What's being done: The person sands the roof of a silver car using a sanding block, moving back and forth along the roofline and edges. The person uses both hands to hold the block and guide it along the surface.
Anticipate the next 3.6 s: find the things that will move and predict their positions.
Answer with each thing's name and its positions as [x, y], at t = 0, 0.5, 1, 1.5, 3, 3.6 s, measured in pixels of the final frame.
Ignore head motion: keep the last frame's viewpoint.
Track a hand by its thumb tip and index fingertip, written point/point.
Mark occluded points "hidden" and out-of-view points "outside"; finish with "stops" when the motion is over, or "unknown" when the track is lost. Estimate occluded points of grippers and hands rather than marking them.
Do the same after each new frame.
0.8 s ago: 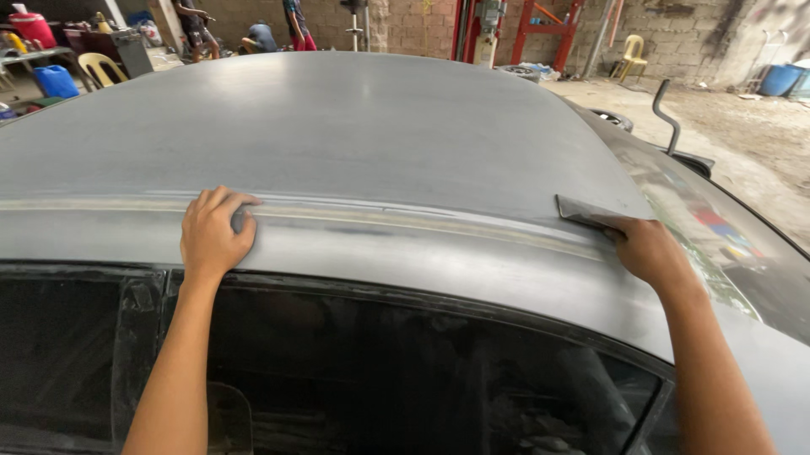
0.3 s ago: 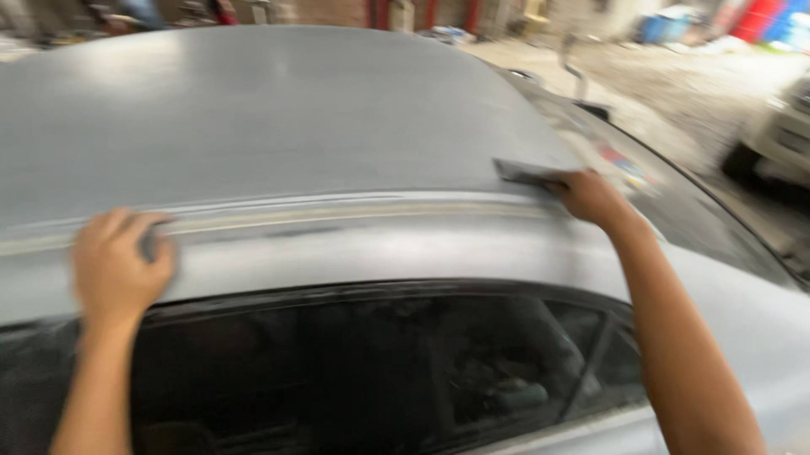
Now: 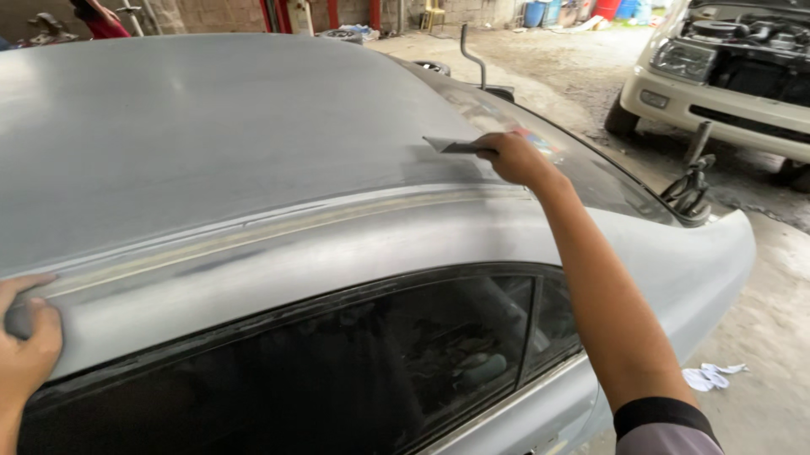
dark gray sandpaper pad: [456, 147] [436, 162] [460, 166] [457, 161] [358, 176] [438, 166]
right hand: [483, 155]/[476, 147] [480, 186]/[443, 164] [485, 191]/[449, 165] [462, 187]/[432, 162] [378, 204]/[352, 181] [455, 189]/[432, 165]

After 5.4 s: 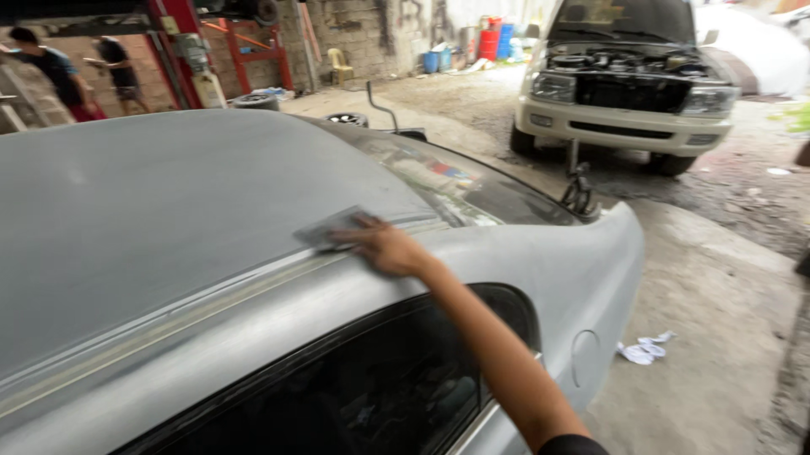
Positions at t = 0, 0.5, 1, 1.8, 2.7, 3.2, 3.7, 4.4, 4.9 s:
dark gray sandpaper pad: [334, 231] [316, 223] [340, 218] [250, 252] [131, 288] [56, 314] [8, 341] [118, 303] outside
right hand: [369, 245]/[349, 228] [309, 248]/[292, 231] [325, 241]/[303, 226] [260, 283]/[252, 238] [245, 294]/[224, 278] [222, 311]/[210, 292] [207, 331]/[196, 306] [216, 333]/[211, 310] [236, 322]/[233, 310]

